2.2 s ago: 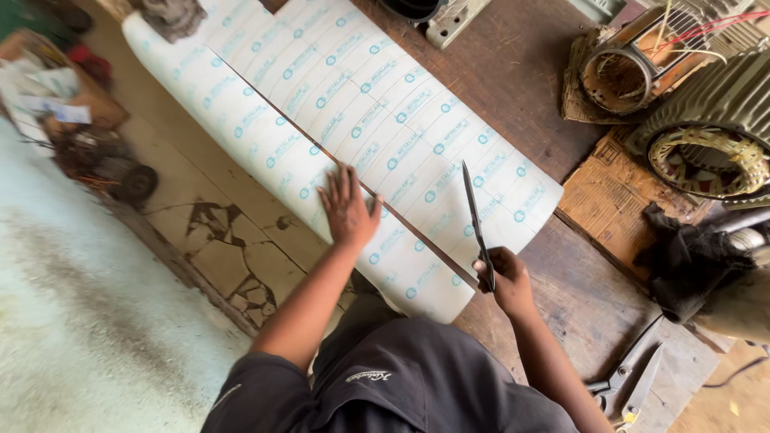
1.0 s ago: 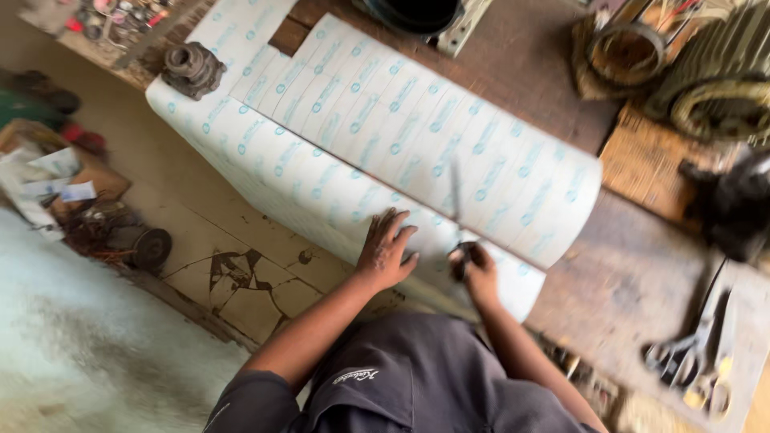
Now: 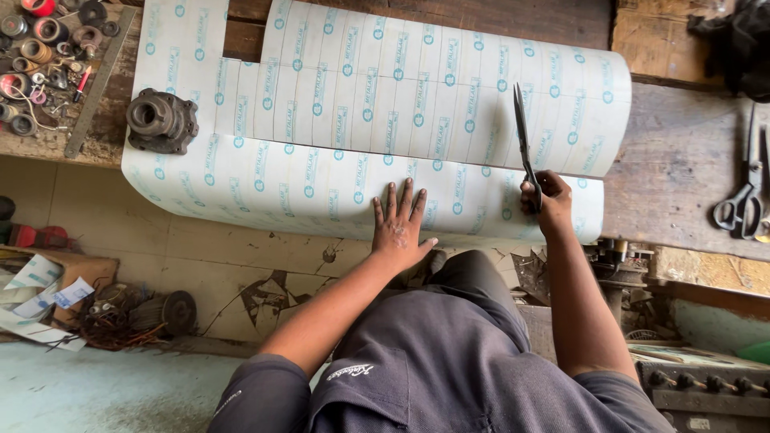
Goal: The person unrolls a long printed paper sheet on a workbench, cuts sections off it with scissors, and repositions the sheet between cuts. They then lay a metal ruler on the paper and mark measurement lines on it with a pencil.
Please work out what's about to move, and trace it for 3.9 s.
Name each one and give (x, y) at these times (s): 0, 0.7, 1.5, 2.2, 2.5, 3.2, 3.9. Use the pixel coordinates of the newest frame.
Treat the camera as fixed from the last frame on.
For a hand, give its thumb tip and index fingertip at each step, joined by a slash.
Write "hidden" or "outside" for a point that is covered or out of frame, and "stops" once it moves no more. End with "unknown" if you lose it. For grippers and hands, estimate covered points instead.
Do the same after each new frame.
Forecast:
black-handled scissors: (527, 159) (420, 156) (70, 231) outside outside outside outside
left hand: (434, 240)/(421, 189) (424, 235)/(412, 190) (11, 222)/(33, 210) outside outside outside outside
right hand: (522, 182)/(528, 182) (426, 186)/(431, 175) (104, 249)/(115, 239) outside outside outside outside

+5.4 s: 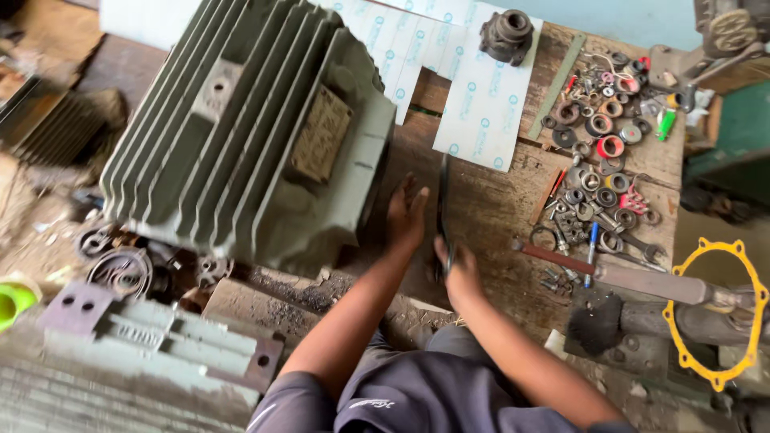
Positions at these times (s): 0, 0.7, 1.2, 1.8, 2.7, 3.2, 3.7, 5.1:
black-handled scissors: (443, 223) (450, 128) (440, 130) (444, 127) (450, 126) (451, 120) (451, 117) (453, 112)
notched printed paper section: (367, 36) (367, 36) (316, 34) (313, 51) (359, 78) (357, 75) (356, 75) (364, 69)
left hand: (426, 187)/(411, 168) (428, 70)/(423, 66) (434, 52)/(438, 70) (432, 61)/(439, 64) (431, 61)/(442, 66) (425, 60)/(441, 69) stops
right hand: (439, 240)/(440, 253) (452, 126)/(438, 154) (440, 137)/(424, 167) (437, 138)/(436, 162) (444, 136)/(439, 160) (441, 134)/(437, 158) (444, 131)/(436, 153) (447, 123)/(445, 148)

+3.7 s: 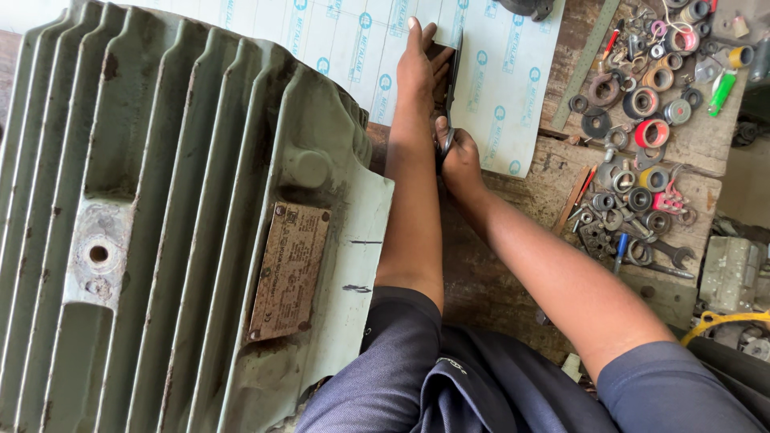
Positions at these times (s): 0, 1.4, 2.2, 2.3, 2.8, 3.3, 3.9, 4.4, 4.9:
black-handled scissors: (451, 96) (453, 85) (453, 85) (455, 82) (457, 74) (458, 68) (460, 60) (460, 55) (463, 47)
notched printed paper section: (319, 34) (328, 26) (327, 27) (328, 27) (324, 27) (325, 25) (324, 20) stops
right hand: (444, 119)/(433, 140) (445, 103)/(443, 131) (443, 104)/(441, 130) (447, 97)/(445, 126) (449, 87)/(450, 120) (449, 81)/(446, 109) (453, 69)/(442, 97) (454, 63)/(446, 94) (458, 57)/(448, 89)

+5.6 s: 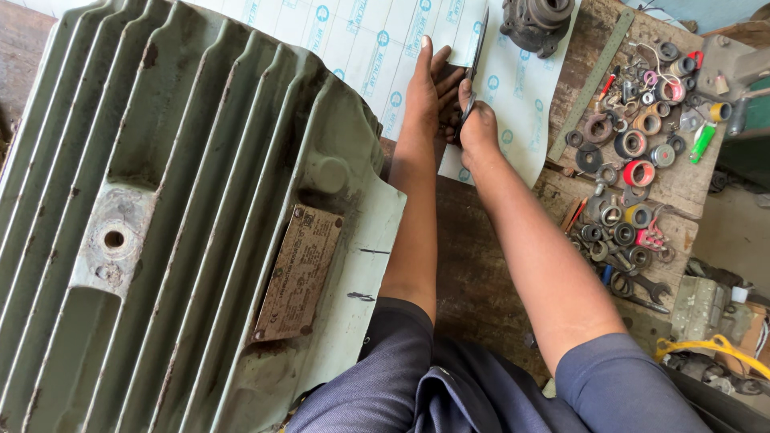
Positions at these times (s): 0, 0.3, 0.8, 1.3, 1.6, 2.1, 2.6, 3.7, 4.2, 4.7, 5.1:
black-handled scissors: (472, 75) (470, 75) (469, 73) (470, 71) (471, 69) (471, 70) (471, 72) (471, 72) (472, 71) (467, 79) (533, 102)
notched printed paper section: (343, 36) (342, 36) (336, 28) (332, 25) (330, 26) (332, 25) (331, 25) (329, 23) (326, 20) (290, 5) outside
left hand: (424, 38)/(449, 43) (423, 38)/(448, 45) (423, 38)/(447, 44) (424, 39)/(449, 45) (423, 38)/(449, 44) (424, 38)/(450, 45) (424, 37)/(450, 44) (420, 39)/(450, 41) (422, 37)/(450, 41) (412, 30)/(439, 37) (467, 42)/(444, 40)
right hand: (467, 80)/(455, 110) (463, 82)/(456, 111) (459, 81)/(455, 108) (458, 79)/(456, 107) (464, 72)/(456, 98) (468, 68)/(457, 97) (466, 67)/(458, 96) (464, 65)/(460, 93) (461, 62)/(459, 90) (460, 83)/(458, 107) (524, 118)/(521, 137)

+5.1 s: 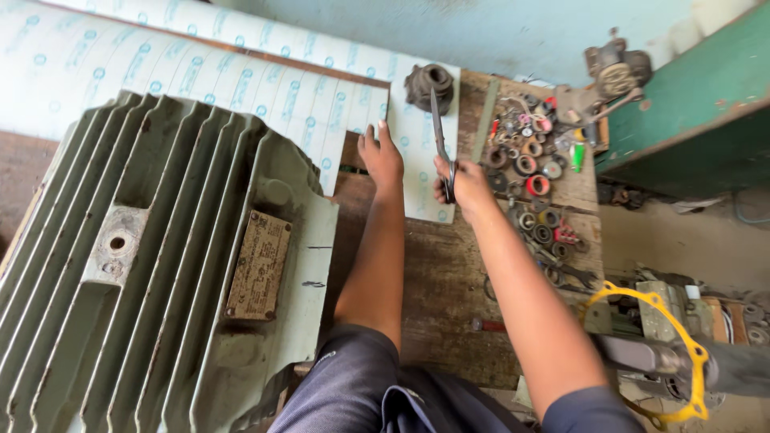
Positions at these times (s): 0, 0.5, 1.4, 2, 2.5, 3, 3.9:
black-handled scissors: (442, 147) (503, 218) (717, 340) (680, 196) (654, 100) (579, 37) (388, 1)
notched printed paper section: (180, 78) (254, 114) stops
left hand: (381, 112)/(366, 115) (491, 200)/(498, 182) (727, 334)/(713, 315) (677, 215)/(658, 200) (705, 95)/(684, 90) (618, 63)/(599, 57) (468, 61)/(448, 88)
right hand: (438, 159)/(441, 174) (501, 274)/(496, 262) (724, 380)/(687, 370) (716, 221)/(671, 225) (680, 110)/(657, 121) (599, 44)/(587, 57) outside/(404, 4)

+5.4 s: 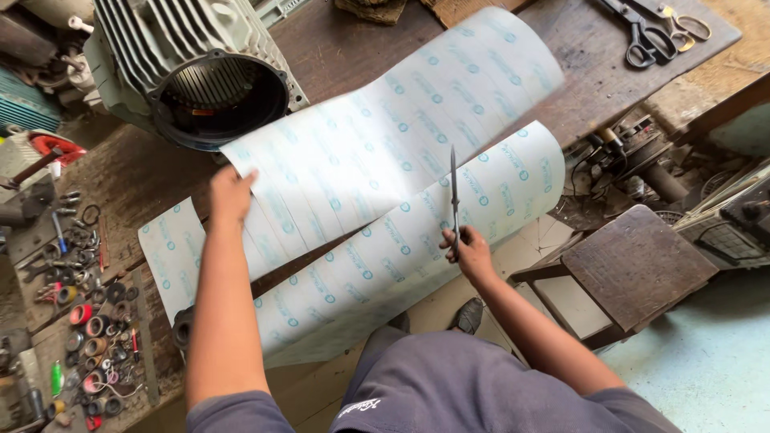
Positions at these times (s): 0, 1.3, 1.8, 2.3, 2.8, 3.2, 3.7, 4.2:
black-handled scissors: (455, 207) (502, 195) (453, 350) (399, 311) (383, 318) (379, 289) stops
notched printed paper section: (391, 144) (412, 170) (431, 183) (420, 205) (409, 212) (401, 213) (398, 218) (396, 222)
left hand: (258, 168)/(257, 163) (407, 230)/(414, 228) (431, 234)/(438, 230) (408, 215)/(414, 220) (396, 203)/(405, 208) (387, 203)/(394, 209) stops
right hand: (445, 228)/(447, 233) (470, 203)/(484, 210) (443, 365)/(441, 359) (392, 342)/(384, 330) (372, 349)/(368, 339) (364, 315)/(362, 309) (362, 318)/(362, 310) (364, 310)/(365, 307)

